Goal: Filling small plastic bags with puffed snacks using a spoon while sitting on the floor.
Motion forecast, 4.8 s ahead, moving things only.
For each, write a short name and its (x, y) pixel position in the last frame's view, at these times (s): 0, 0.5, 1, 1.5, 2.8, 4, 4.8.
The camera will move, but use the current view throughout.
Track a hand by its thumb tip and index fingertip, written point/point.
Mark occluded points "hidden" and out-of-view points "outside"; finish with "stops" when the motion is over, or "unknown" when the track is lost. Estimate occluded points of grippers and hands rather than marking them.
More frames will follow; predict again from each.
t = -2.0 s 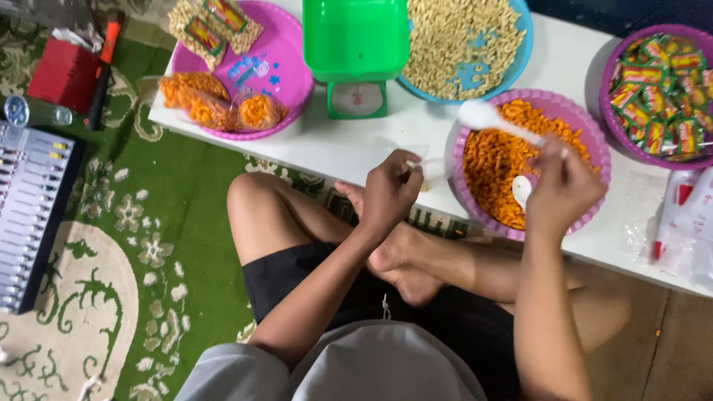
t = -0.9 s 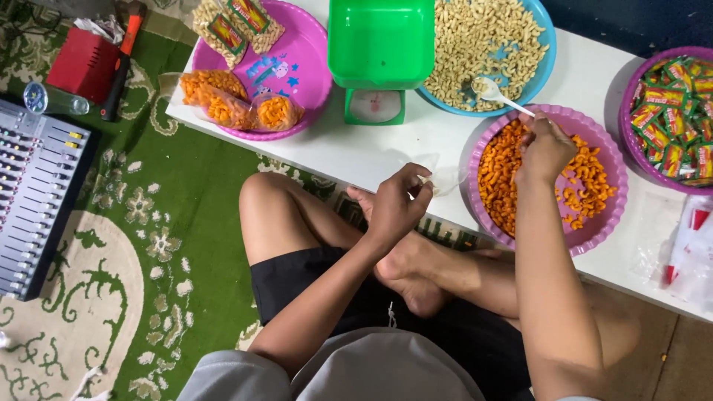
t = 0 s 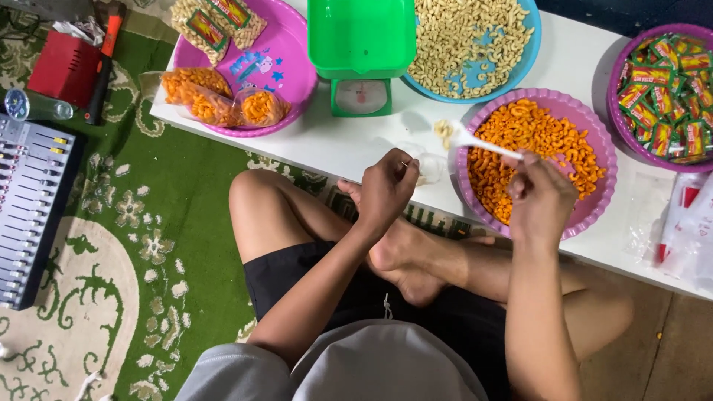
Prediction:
white plastic spoon: (479, 143) (457, 182) (488, 164) (494, 102) (497, 85) stops
small clear plastic bag: (428, 168) (425, 177) (424, 176) (425, 173) (453, 220) (470, 238) (469, 236)
left hand: (411, 165)/(411, 169) (404, 164)/(409, 171) (405, 167)/(407, 173) (408, 170)/(410, 169) (452, 227)/(451, 217) (471, 229)/(474, 220) (473, 238)/(469, 217)
right hand: (531, 159)/(525, 149) (492, 202)/(483, 189) (533, 190)/(529, 179) (522, 117)/(523, 111) (458, 219)/(459, 214) (486, 230)/(492, 221) (477, 231)/(486, 221)

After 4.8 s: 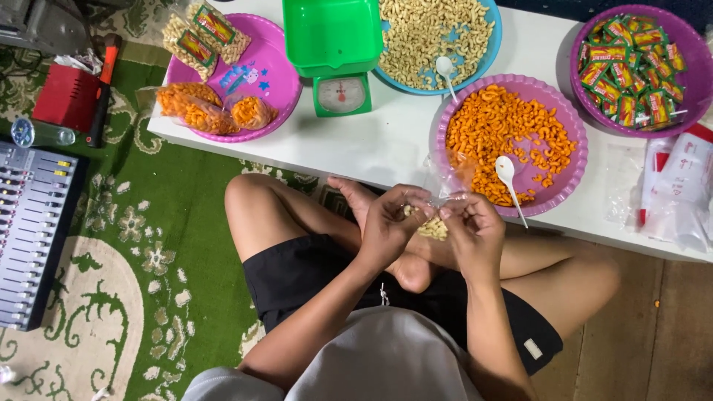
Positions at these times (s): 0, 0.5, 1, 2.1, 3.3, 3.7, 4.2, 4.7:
small clear plastic bag: (432, 215) (437, 213) (431, 209) (409, 159) (414, 161) (414, 162) (412, 155) (414, 150)
left hand: (434, 215)/(429, 196) (436, 211)/(433, 196) (423, 200)/(426, 191) (392, 159)/(390, 150) (401, 150)/(398, 147) (403, 151)/(395, 145) (396, 154)/(397, 154) (413, 162)/(406, 168)
right hand: (441, 210)/(448, 200) (452, 206)/(456, 197) (453, 203)/(457, 197) (440, 160)/(428, 145) (437, 154)/(438, 145) (434, 152)/(435, 145) (431, 140)/(424, 135) (437, 139)/(425, 128)

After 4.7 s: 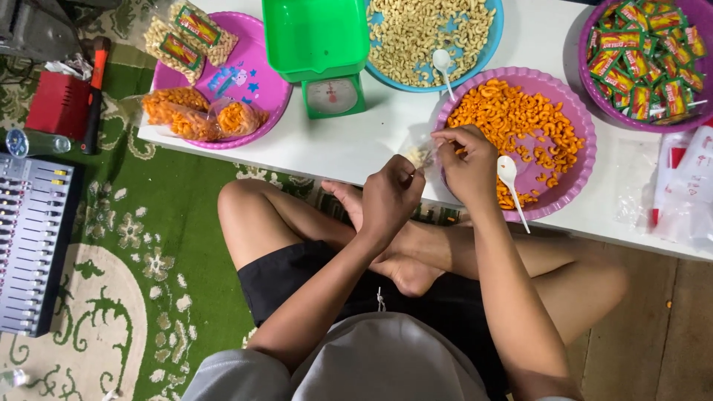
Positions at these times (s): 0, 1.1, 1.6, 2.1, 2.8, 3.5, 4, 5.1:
small clear plastic bag: (420, 156) hidden (429, 159) (429, 159) (429, 159) (429, 159) (433, 164) (427, 168)
green and yellow seasoning sachet: hidden hidden hidden hidden (620, 103) (502, 168) (454, 175) (436, 172)
left hand: (418, 174)/(411, 179) (480, 124)/(464, 115) (616, 108)/(616, 77) (600, 110)/(596, 88) (596, 85)/(596, 74) (455, 166)/(432, 147) (430, 168)/(427, 162) (427, 175)/(432, 158)
right hand: (444, 147)/(431, 135) (518, 143)/(524, 127) (647, 127)/(648, 121) (598, 120)/(611, 126) (614, 109)/(624, 115) (522, 166)/(526, 157) (470, 199)/(457, 173) (435, 180)/(440, 179)

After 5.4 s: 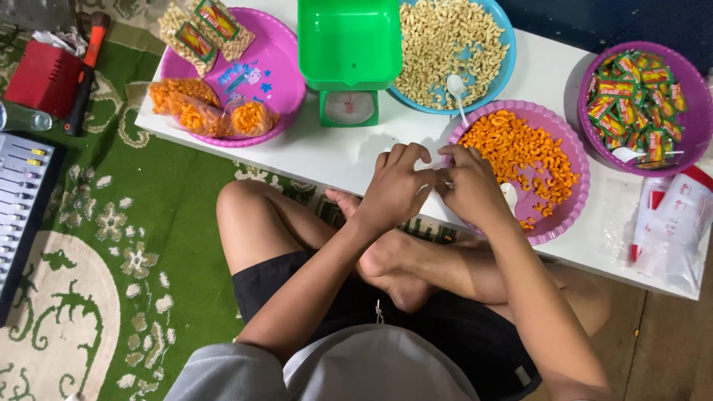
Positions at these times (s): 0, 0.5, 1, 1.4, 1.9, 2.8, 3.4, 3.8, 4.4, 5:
small clear plastic bag: (432, 172) (430, 177) (424, 181) (416, 182) (416, 180) (416, 181) (416, 181) (412, 181) (407, 181) (404, 184)
left hand: (426, 188)/(430, 185) (424, 185)/(427, 185) (416, 187)/(420, 187) (405, 185)/(407, 185) (402, 184)/(406, 184) (402, 184)/(406, 183) (401, 185)/(406, 185) (400, 187)/(403, 187) (400, 187)/(403, 189) (399, 189)/(394, 195)
right hand: (434, 182)/(438, 186) (433, 185)/(436, 187) (425, 190)/(426, 186) (428, 188)/(424, 189) (419, 202)/(419, 190) (419, 198)/(417, 187) (418, 198)/(414, 192) (414, 201)/(413, 191) (407, 191)/(411, 192) (416, 192)/(414, 190)

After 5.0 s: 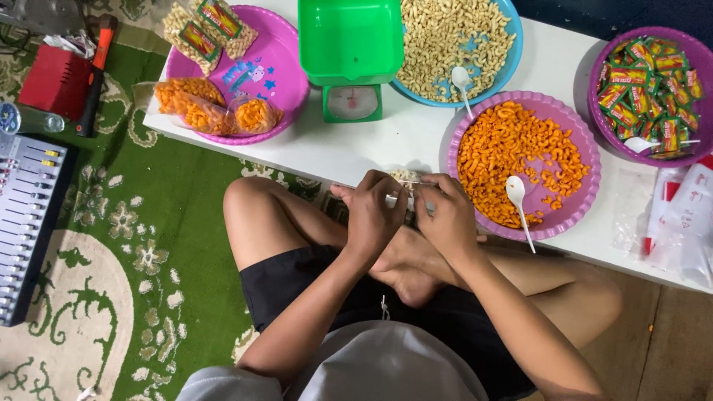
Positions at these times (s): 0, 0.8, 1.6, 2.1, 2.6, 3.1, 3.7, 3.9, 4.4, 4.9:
white plastic spoon: (463, 89) (463, 89) (463, 89) (456, 83) (448, 95) (456, 91) (466, 98) (469, 132) (442, 190) (435, 193)
left hand: (401, 191)/(396, 197) (395, 189)/(396, 185) (399, 186)/(396, 183) (393, 189)/(391, 186) (396, 191)/(394, 188) (397, 187)/(395, 185) (398, 179)/(396, 176) stops
right hand: (418, 194)/(416, 192) (419, 196)/(410, 186) (481, 135)/(476, 138) (467, 105)/(468, 100) (461, 106)/(454, 99) (482, 107)/(472, 100) (491, 120)/(483, 114) (504, 157)/(494, 157) (472, 207)/(457, 196) (456, 206)/(447, 196)

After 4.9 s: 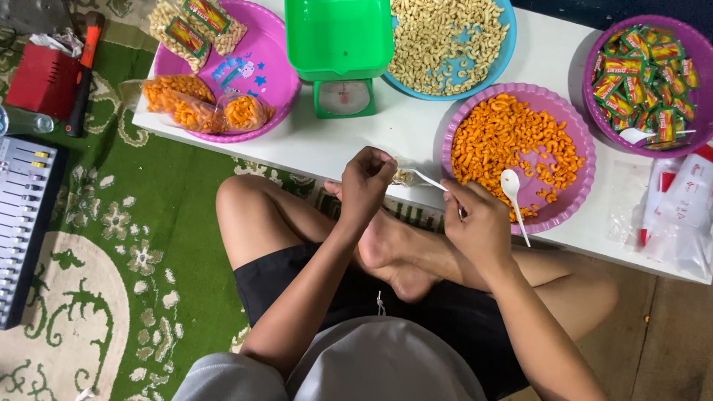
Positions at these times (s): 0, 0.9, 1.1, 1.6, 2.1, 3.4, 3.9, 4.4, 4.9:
white plastic spoon: (429, 180) (486, 96) (473, 81) (463, 80) (475, 133) (424, 185) (423, 181) (477, 134) (445, 86)
right hand: (451, 194)/(442, 184) (517, 97)/(508, 102) (498, 83)/(491, 77) (493, 83)/(490, 78) (514, 135)/(510, 135) (426, 183)/(421, 182) (426, 179)/(420, 175) (516, 135)/(507, 136) (462, 87)/(452, 80)

